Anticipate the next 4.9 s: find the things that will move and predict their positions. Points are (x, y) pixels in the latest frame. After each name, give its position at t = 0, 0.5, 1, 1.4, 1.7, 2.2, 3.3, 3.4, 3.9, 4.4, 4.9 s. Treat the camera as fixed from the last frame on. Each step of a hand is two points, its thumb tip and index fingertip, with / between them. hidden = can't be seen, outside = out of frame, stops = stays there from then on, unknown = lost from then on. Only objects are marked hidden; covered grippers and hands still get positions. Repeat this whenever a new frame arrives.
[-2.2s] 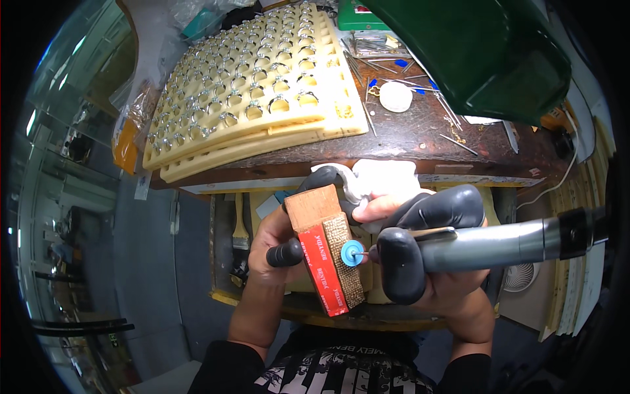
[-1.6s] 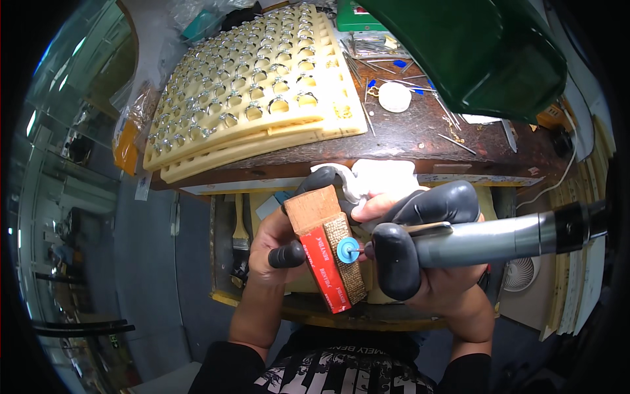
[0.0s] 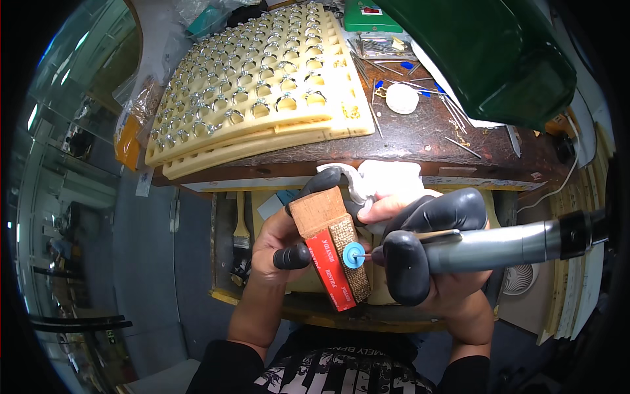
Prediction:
right hand: (371, 250)/(374, 231) (369, 248)/(371, 226) (373, 248)/(376, 230) (375, 244)/(376, 228) (375, 252)/(379, 237) (372, 257)/(370, 248) (372, 250)/(375, 246) (372, 250)/(375, 247) (372, 252)/(374, 244) (368, 252)/(369, 240) (371, 259)/(371, 250)

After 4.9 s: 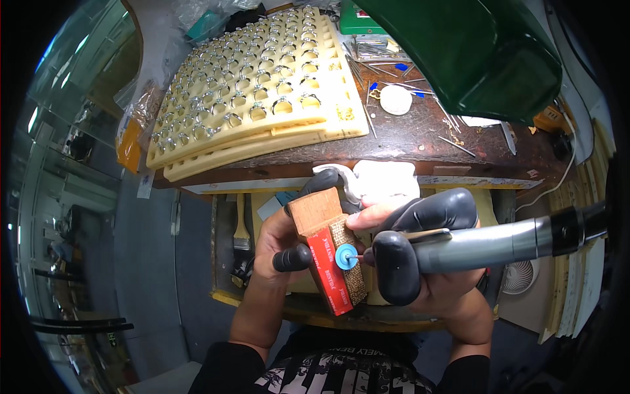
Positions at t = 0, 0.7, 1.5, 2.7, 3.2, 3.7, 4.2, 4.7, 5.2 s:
right hand: (365, 256)/(365, 247) (363, 254)/(363, 246) (367, 251)/(368, 241) (358, 252)/(362, 231) (358, 257)/(363, 231) (359, 262)/(361, 235) (361, 259)/(360, 234) (356, 260)/(357, 239) (360, 258)/(361, 234)

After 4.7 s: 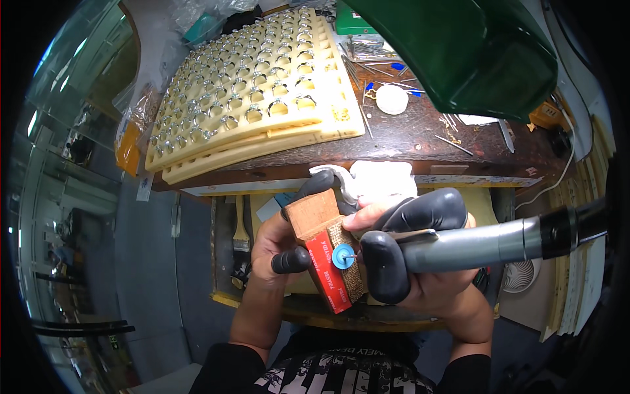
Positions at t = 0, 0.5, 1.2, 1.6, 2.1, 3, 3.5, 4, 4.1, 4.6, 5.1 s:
right hand: (351, 261)/(352, 240) (355, 258)/(357, 234) (361, 265)/(363, 231) (361, 259)/(361, 236) (357, 263)/(357, 238) (358, 260)/(360, 229) (360, 260)/(362, 238) (358, 252)/(359, 222) stops

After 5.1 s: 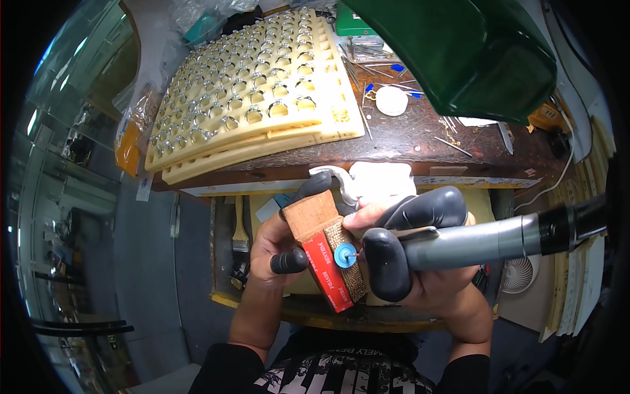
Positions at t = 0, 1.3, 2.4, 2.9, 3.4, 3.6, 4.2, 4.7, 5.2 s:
left hand: (295, 257)/(312, 180) (300, 260)/(317, 182) (283, 253)/(315, 186) (294, 251)/(312, 183) (295, 254)/(315, 184) stops

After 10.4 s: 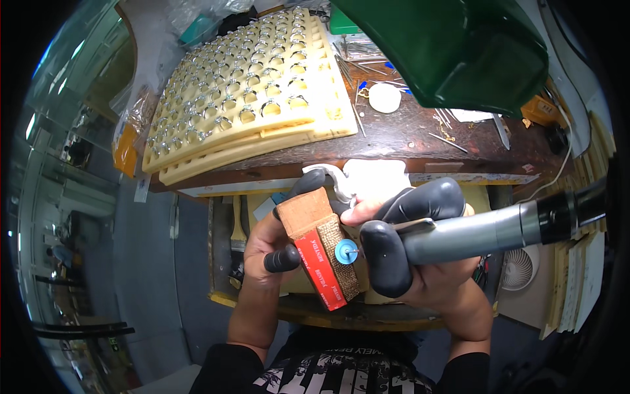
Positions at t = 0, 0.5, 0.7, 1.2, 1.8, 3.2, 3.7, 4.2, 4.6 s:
silver rotary handpiece with blue polishing disc: (464, 236) (460, 234) (458, 235) (459, 232) (468, 221) stops
left hand: (291, 256)/(312, 186) (287, 253)/(301, 177) (288, 257)/(306, 181) (289, 254)/(304, 177) (270, 235)/(307, 180) (281, 239)/(313, 180) (285, 241)/(314, 180) (282, 242)/(311, 181) (283, 237)/(312, 181)
right hand: (357, 245)/(358, 226) (354, 236)/(357, 221) (359, 238)/(362, 224) (361, 233)/(364, 224) (371, 218)/(362, 215) (364, 225)/(365, 223) (363, 230)/(371, 220) (363, 231)/(368, 221) (366, 230)/(365, 221)

